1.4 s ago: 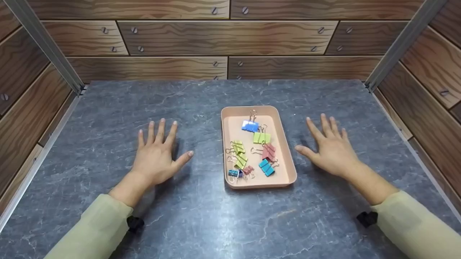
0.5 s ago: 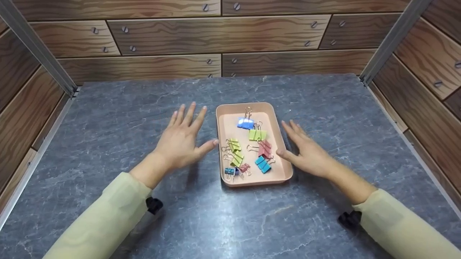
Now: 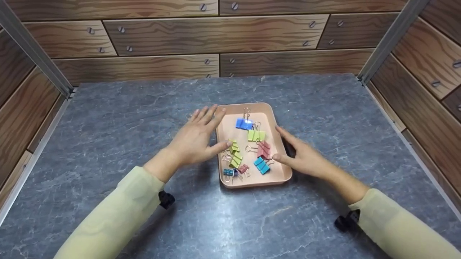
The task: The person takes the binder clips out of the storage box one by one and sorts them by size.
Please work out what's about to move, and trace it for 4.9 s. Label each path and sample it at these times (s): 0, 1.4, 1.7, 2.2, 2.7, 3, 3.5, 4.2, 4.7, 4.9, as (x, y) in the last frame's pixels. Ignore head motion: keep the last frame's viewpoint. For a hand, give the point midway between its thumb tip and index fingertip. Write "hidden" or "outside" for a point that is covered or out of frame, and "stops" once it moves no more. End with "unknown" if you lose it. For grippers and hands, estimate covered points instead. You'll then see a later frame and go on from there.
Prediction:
large dark blue binder clip: (244, 124) (244, 124) (244, 124) (244, 125) (246, 126) (248, 126) (246, 128) (238, 114) (216, 113) (206, 114)
left hand: (234, 128) (253, 114) (255, 114) (256, 115) (256, 120) (257, 121) (255, 123) (246, 109) (223, 107) (214, 109)

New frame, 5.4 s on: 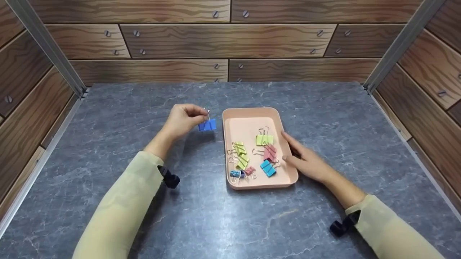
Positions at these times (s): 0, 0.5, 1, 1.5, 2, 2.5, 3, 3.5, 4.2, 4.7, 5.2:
left hand: (215, 120) (214, 125) (215, 126) (215, 125) (215, 126) (212, 117) (239, 108) (263, 119) (269, 129) (272, 133) (271, 134)

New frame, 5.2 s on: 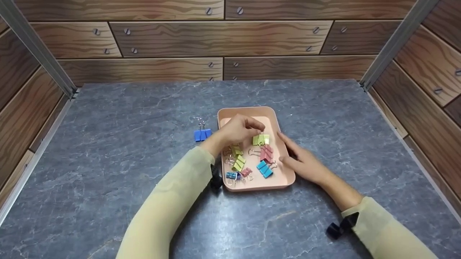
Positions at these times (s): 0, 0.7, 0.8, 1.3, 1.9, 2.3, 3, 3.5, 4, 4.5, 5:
large lime green binder clip: (261, 140) (256, 127) (252, 123) (223, 111) (193, 116) (184, 122) (181, 131) (181, 134) stops
left hand: (268, 134) (262, 121) (259, 118) (230, 105) (201, 110) (192, 116) (188, 125) (189, 127) (190, 128) (188, 128) (191, 114)

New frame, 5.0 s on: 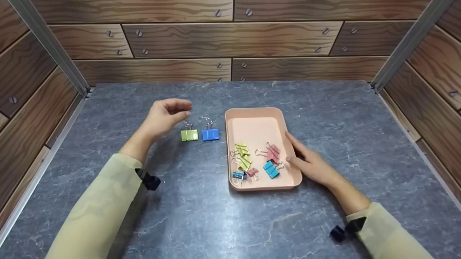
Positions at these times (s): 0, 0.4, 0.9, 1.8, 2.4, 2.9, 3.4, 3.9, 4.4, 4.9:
large pink binder clip: (273, 153) (273, 153) (273, 153) (273, 153) (273, 153) (273, 154) (271, 151) (263, 140) (235, 124) (200, 116)
left hand: (199, 114) (219, 110) (253, 119) (271, 147) (274, 153) (275, 154) (273, 149) (266, 133) (241, 114) (207, 105)

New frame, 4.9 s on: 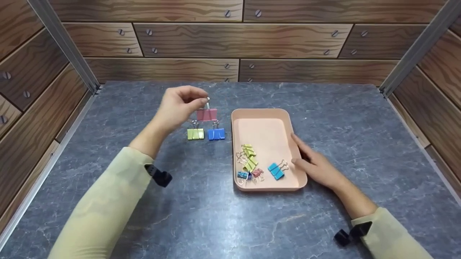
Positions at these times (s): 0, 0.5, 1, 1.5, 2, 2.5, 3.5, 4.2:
large pink binder clip: (207, 115) (186, 117) (176, 122) (175, 128) (174, 133) stops
left hand: (214, 104) (193, 106) (184, 112) (183, 119) (182, 123) (182, 125) (182, 124) (198, 114)

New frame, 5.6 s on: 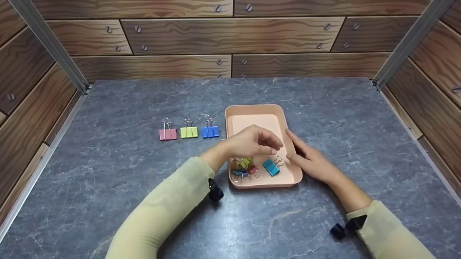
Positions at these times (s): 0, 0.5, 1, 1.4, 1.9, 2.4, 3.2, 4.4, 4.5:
medium teal binder clip: (271, 168) (271, 168) (271, 168) (271, 169) (271, 166) (261, 146) (228, 131) (206, 147) (206, 148)
left hand: (283, 153) (287, 160) (288, 163) (287, 162) (287, 157) (274, 137) (238, 122) (215, 139) (215, 139)

